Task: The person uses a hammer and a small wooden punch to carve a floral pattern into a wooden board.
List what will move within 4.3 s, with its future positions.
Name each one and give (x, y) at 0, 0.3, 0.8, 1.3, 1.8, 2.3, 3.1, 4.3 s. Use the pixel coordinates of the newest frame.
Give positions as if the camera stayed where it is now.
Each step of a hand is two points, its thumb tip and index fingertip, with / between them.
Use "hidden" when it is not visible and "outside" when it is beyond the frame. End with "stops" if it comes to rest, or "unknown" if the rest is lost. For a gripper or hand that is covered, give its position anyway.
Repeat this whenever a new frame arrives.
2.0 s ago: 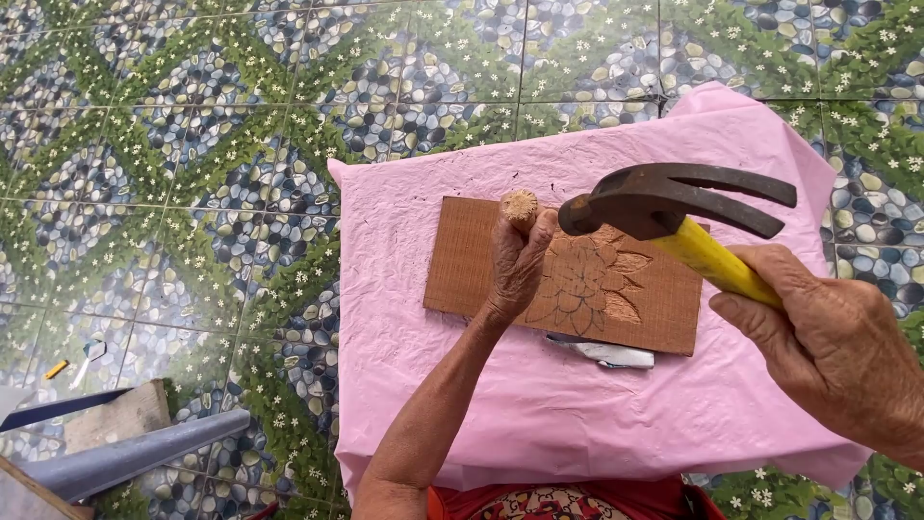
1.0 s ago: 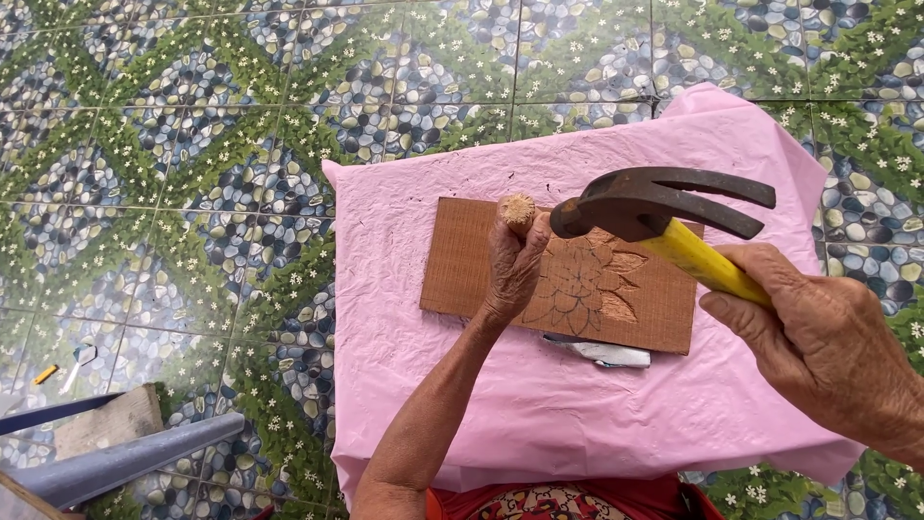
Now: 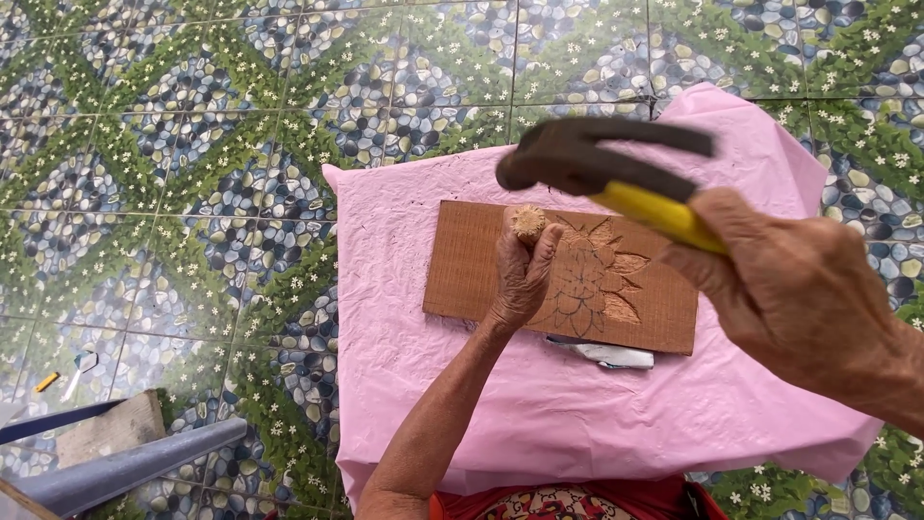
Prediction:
claw hammer with yellow and black handle: (635, 204) (622, 232) (620, 217) (678, 224) (665, 236) (662, 239) (626, 236) (647, 237)
wooden-handled carving punch: (528, 225) (538, 232) (535, 228) (502, 219) (509, 222) (511, 223) (533, 235) (534, 241)
left hand: (559, 229)/(547, 227) (567, 232)/(564, 231) (562, 233)/(551, 227) (538, 226)/(537, 237) (543, 231)/(543, 235) (545, 233)/(542, 237) (561, 242)/(556, 237) (563, 245)/(559, 240)
right hand: (683, 256)/(691, 218) (663, 265)/(669, 233) (675, 265)/(682, 233) (710, 290)/(719, 238) (706, 296)/(703, 237) (703, 298)/(700, 239) (672, 274)/(671, 236) (686, 289)/(675, 234)

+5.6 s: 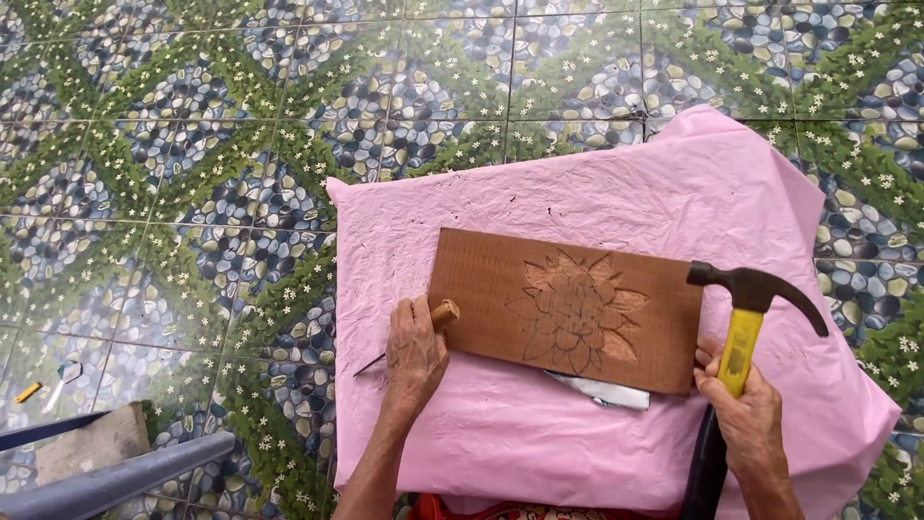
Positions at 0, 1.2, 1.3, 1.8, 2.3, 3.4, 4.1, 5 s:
claw hammer with yellow and black handle: (739, 347) (681, 335) (682, 334) (681, 334) (682, 335) (683, 334) (683, 334) (695, 330)
wooden-handled carving punch: (427, 322) (527, 247) (527, 247) (525, 254) (526, 255) (529, 258) (529, 258) (560, 273)
left hand: (433, 327)/(430, 309) (562, 255)/(551, 268) (561, 255)/(552, 268) (562, 259)/(553, 271) (562, 262)/(556, 274) (565, 265)/(556, 273) (566, 265)/(556, 276) (594, 282)/(586, 264)
right hand: (699, 384)/(706, 379) (677, 364)/(663, 367) (678, 363)/(663, 366) (675, 361)/(663, 366) (676, 361)/(664, 365) (678, 360)/(666, 365) (678, 360)/(667, 365) (695, 364)/(696, 338)

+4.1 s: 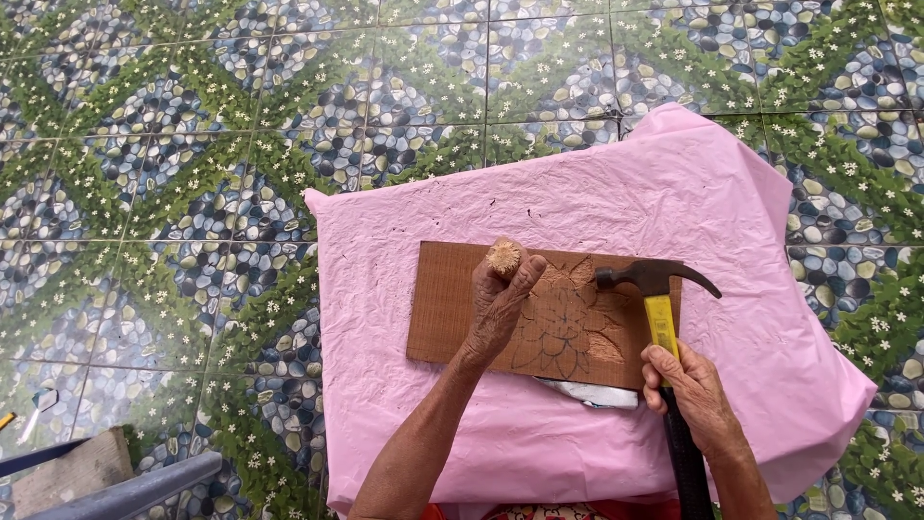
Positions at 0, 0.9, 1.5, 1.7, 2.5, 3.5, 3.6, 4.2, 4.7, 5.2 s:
claw hammer with yellow and black handle: (661, 328) (666, 324) (619, 293) (627, 295) (798, 286) (662, 291) (673, 293) (676, 299) stops
wooden-handled carving punch: (504, 259) (535, 272) (525, 271) (531, 277) (534, 268) (516, 263) (501, 260) (512, 267) (515, 266) (521, 268)
left hand: (540, 264)/(531, 275) (568, 279)/(561, 262) (559, 274)/(547, 282) (562, 278)/(562, 274) (567, 274)/(552, 275) (548, 268)/(530, 286) (536, 264)/(532, 275) (548, 269)/(543, 279) (552, 271)/(546, 277) (557, 274)/(547, 278)
right hand: (657, 354)/(646, 359) (667, 357)/(667, 331) (636, 332)/(648, 309) (642, 347)/(643, 285) (762, 327)/(750, 304) (671, 344)/(677, 328) (680, 348)/(684, 339) (684, 354)/(686, 343) stops

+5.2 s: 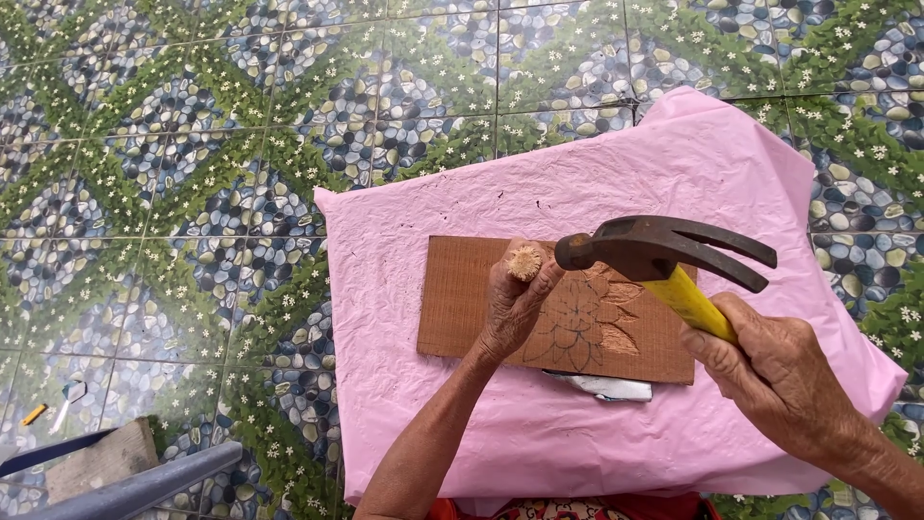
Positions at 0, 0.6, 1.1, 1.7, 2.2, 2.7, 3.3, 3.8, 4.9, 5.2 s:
claw hammer with yellow and black handle: (679, 293) (676, 290) (688, 309) (705, 269) (649, 280) (813, 284) (687, 295) (678, 298) (657, 315) (802, 314)
wooden-handled carving punch: (524, 263) (532, 266) (543, 269) (549, 263) (545, 269) (551, 263) (506, 256) (515, 260) (553, 277) (558, 267)
left hand: (561, 269)/(552, 272) (569, 273)/(570, 259) (577, 277)/(576, 267) (580, 275)/(567, 275) (581, 277)/(566, 282) (580, 275)/(563, 280) (546, 258)/(540, 266) (553, 264)/(553, 259) (589, 288)/(576, 293) (589, 280)/(575, 274)
right hand: (691, 348)/(694, 341) (686, 345)/(695, 340) (698, 341)/(694, 300) (723, 320)/(715, 305) (679, 327)/(674, 282) (753, 315)/(749, 340) (700, 350)/(698, 302) (697, 352)/(693, 316) (696, 347)/(720, 335) (773, 343)/(772, 330)

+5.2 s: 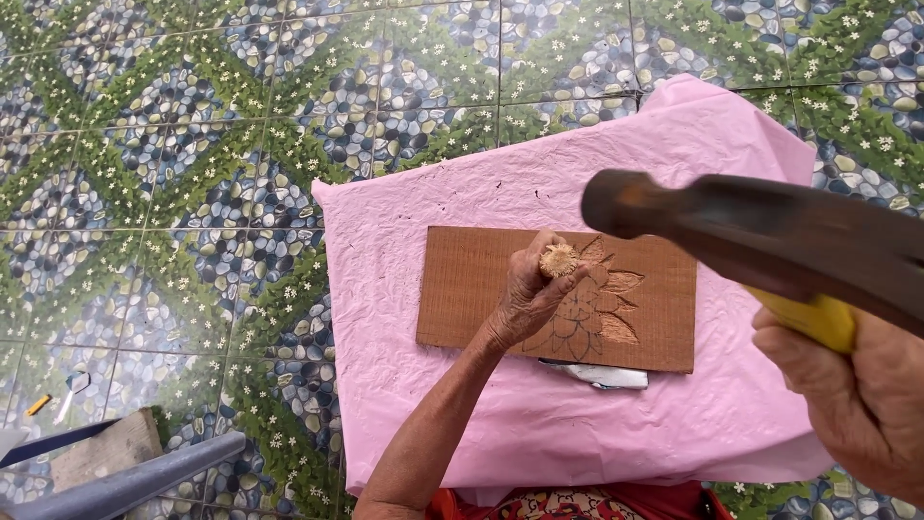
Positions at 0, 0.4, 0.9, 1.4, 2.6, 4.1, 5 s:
claw hammer with yellow and black handle: (801, 306) (687, 300) (696, 303) (683, 305) (658, 312) (675, 317) (691, 309)
wooden-handled carving punch: (557, 260) (536, 260) (512, 260) (519, 261) (551, 273) (522, 267) (531, 266)
left hand: (589, 273)/(575, 267) (574, 268)/(573, 248) (552, 262)/(541, 263) (555, 266)/(548, 261) (582, 287)/(583, 275) (556, 280)/(552, 267) (565, 280)/(562, 258)
right hand: (772, 335)/(772, 322) (699, 344)/(719, 348) (701, 351)/(696, 312) (695, 354)/(692, 338) (690, 342)/(708, 332) (686, 360)/(671, 305) (701, 345)/(684, 315)

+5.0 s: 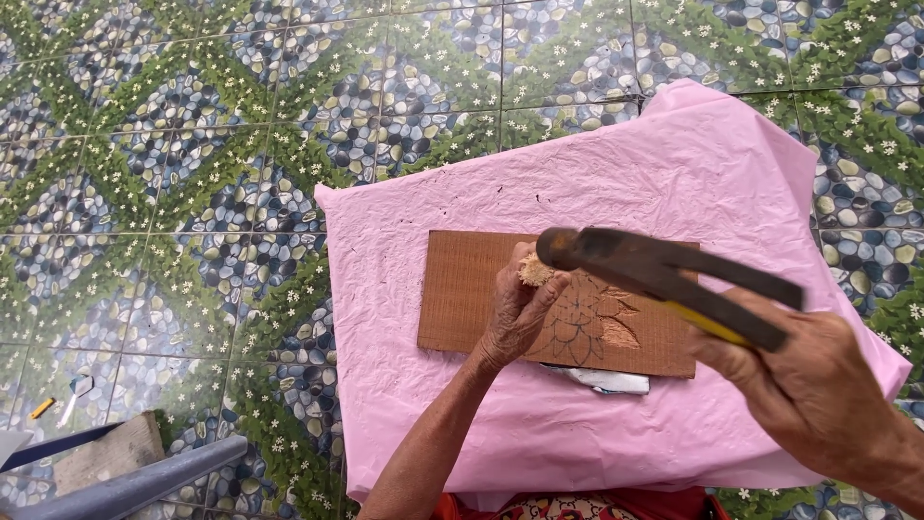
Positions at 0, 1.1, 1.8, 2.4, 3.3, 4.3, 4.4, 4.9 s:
claw hammer with yellow and black handle: (696, 312) (657, 307) (654, 308) (653, 309) (649, 306) (651, 307) (648, 307) (629, 319)
wooden-handled carving punch: (534, 269) (525, 266) (513, 269) (511, 271) (523, 271) (509, 272) (506, 271) (516, 273)
left hand: (568, 282)/(565, 260) (562, 276)/(563, 253) (550, 280)/(548, 270) (542, 288)/(533, 264) (551, 283)/(555, 261) (545, 282)/(543, 268) (543, 282)/(540, 266) (548, 282)/(552, 267)
right hand: (705, 349)/(689, 319) (679, 350)/(665, 284) (671, 357)/(654, 294) (669, 361)/(650, 294) (683, 335)/(701, 310) (685, 359)/(669, 303) (687, 359)/(662, 301) (661, 351)/(697, 340)

